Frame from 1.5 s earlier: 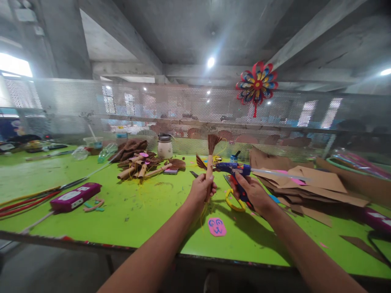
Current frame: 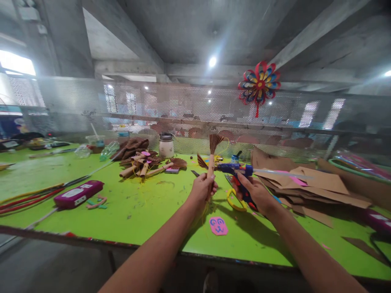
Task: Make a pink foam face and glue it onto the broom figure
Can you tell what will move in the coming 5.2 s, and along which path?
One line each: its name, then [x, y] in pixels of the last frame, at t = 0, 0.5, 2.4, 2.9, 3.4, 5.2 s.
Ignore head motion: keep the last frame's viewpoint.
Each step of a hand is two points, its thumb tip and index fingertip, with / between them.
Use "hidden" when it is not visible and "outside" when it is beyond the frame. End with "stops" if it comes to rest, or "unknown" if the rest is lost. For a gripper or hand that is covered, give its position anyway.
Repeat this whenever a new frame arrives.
brown paper broom figure: [211, 163] [212, 163] [196, 160] [202, 166] [203, 164] [233, 185]
pink foam face: [219, 226] [219, 226] [219, 226] [219, 226] [269, 236] [278, 202]
blue hot glue gun: [238, 172] [240, 172] [253, 172] [247, 184] stops
left hand: [216, 176]/[213, 179] [215, 176]/[214, 179] [202, 168]/[200, 171] [206, 174]/[205, 174] [207, 172]/[206, 173] [237, 196]/[238, 198]
right hand: [236, 174]/[234, 185] [236, 175]/[233, 184] [243, 175]/[250, 177] [244, 180]/[241, 177] [274, 253]/[263, 222] [267, 203]/[266, 206]

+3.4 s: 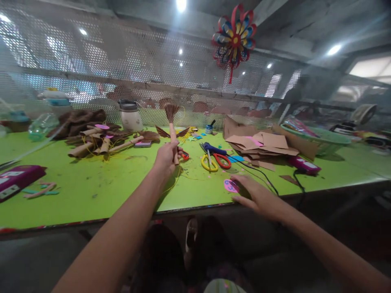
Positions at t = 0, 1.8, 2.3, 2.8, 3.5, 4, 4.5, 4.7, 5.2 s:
brown paper broom figure: [173, 135] [204, 152] [175, 143] [168, 142] [170, 139] [168, 136] [175, 134] stops
pink foam face: [232, 186] [239, 157] [186, 154] [180, 153] [183, 152] [174, 139] stops
left hand: [179, 143]/[178, 144] [208, 161]/[208, 162] [183, 154]/[181, 153] [179, 156]/[176, 155] [181, 153]/[177, 154] [182, 154]/[178, 155] [186, 155]/[183, 155] stops
right hand: [234, 197]/[228, 178] [231, 162]/[231, 165] [193, 161]/[192, 165] [190, 160]/[188, 164] [189, 154]/[193, 160] [181, 142]/[186, 150] stops

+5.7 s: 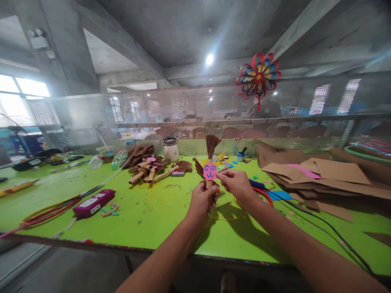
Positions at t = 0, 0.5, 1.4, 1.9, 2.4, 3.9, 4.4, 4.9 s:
brown paper broom figure: [210, 165] [210, 165] [210, 165] [209, 165] hidden [207, 165] [205, 164] [201, 163]
pink foam face: [210, 172] [210, 172] [210, 172] [210, 172] [209, 171] [207, 171] [206, 171] [202, 169]
right hand: [214, 173]/[218, 179] [215, 173]/[218, 180] [217, 174]/[218, 181] [217, 173]/[219, 177] [212, 185]/[204, 178] [221, 179]/[218, 173] [215, 189]/[208, 185] [222, 180]/[217, 172]

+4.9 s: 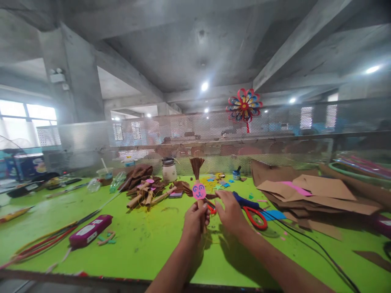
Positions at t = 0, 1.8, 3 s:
brown paper broom figure: [199, 185] [212, 187] [217, 184]
pink foam face: [199, 191] [212, 188] [217, 184]
left hand: [209, 205]/[206, 206] [208, 196]/[205, 200] [193, 193]/[196, 198]
right hand: [218, 201]/[213, 194] [205, 213]/[206, 216] [210, 208]/[214, 212]

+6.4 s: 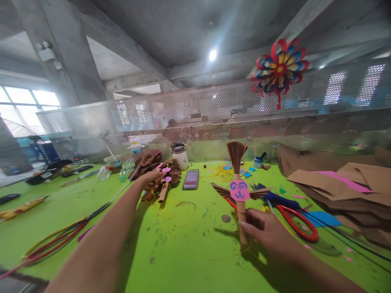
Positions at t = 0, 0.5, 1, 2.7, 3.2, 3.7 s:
brown paper broom figure: [239, 187] [241, 188] [240, 187] hidden [156, 175] [156, 175]
left hand: [169, 172]/[162, 175] [173, 173]/[173, 179] [242, 224]/[249, 235] unknown
right hand: [238, 224]/[238, 228] [236, 222]/[236, 226] [236, 221]/[237, 224] [233, 264]/[225, 256] [233, 270]/[224, 262] [234, 252]/[230, 254]

